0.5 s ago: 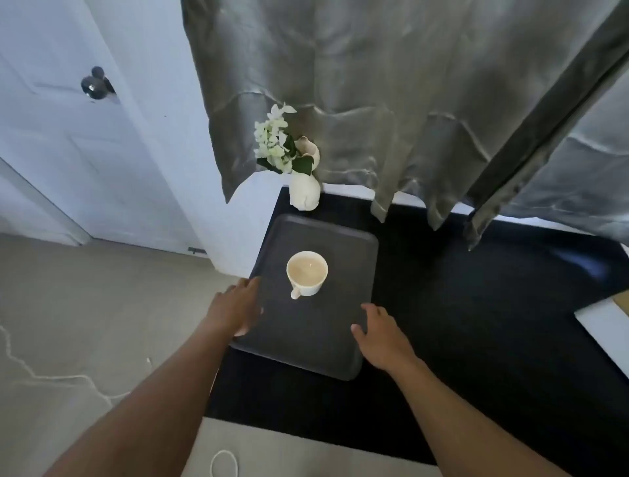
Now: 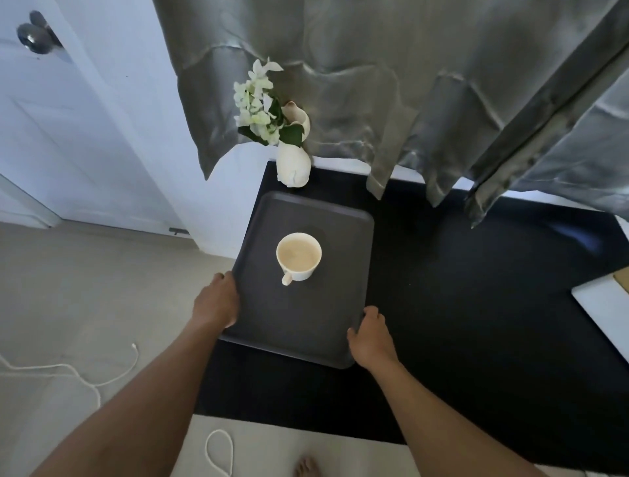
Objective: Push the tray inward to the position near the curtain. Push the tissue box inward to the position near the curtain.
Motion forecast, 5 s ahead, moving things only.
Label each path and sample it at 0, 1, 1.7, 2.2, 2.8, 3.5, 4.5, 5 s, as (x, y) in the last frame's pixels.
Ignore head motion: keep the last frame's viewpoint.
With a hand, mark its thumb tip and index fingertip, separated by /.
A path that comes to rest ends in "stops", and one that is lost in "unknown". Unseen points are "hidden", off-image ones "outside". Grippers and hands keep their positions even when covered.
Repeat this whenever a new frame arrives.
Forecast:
dark gray tray: (300, 277) (347, 284) (362, 248) (365, 237) stops
cream mug: (299, 258) (347, 264) (361, 231) (364, 221) stops
white tissue box with wooden lid: (614, 307) (614, 307) (614, 307) (614, 307) (614, 307) (614, 307) (614, 307) outside
left hand: (231, 293)/(230, 286) (276, 296)/(276, 294) (296, 265)/(297, 257) (300, 253)/(299, 246) (326, 245)/(320, 256) (408, 268)/(390, 274) outside outside
right hand: (351, 328)/(361, 311) (412, 335)/(413, 327) (423, 291)/(425, 285) (419, 279)/(426, 270) (419, 272)/(423, 259) (491, 294)/(487, 321) outside outside

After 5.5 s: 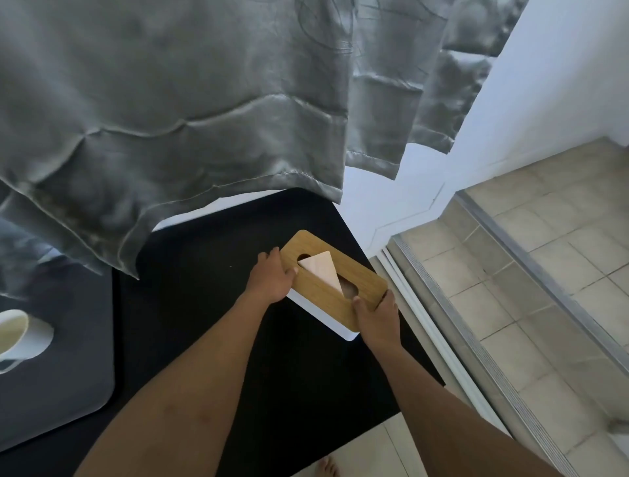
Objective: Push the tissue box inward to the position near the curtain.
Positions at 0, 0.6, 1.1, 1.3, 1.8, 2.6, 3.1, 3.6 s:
white tissue box with wooden lid: (328, 282) (289, 286) (234, 274) (220, 262) (217, 236) (220, 227) (219, 225) (208, 220)
left hand: (295, 268)/(275, 247) (249, 287)/(230, 270) (185, 285)/(160, 271) (168, 272)/(144, 262) (169, 241)/(151, 240) (176, 229)/(160, 228) (173, 227)/(154, 227) (162, 237)/(154, 229)
right hand: (354, 296)/(386, 286) (321, 292)/(339, 277) (264, 266)/(278, 253) (244, 252)/(256, 239) (240, 216)/(245, 203) (236, 208)/(241, 198) (238, 209)/(254, 194) (227, 218)/(241, 212)

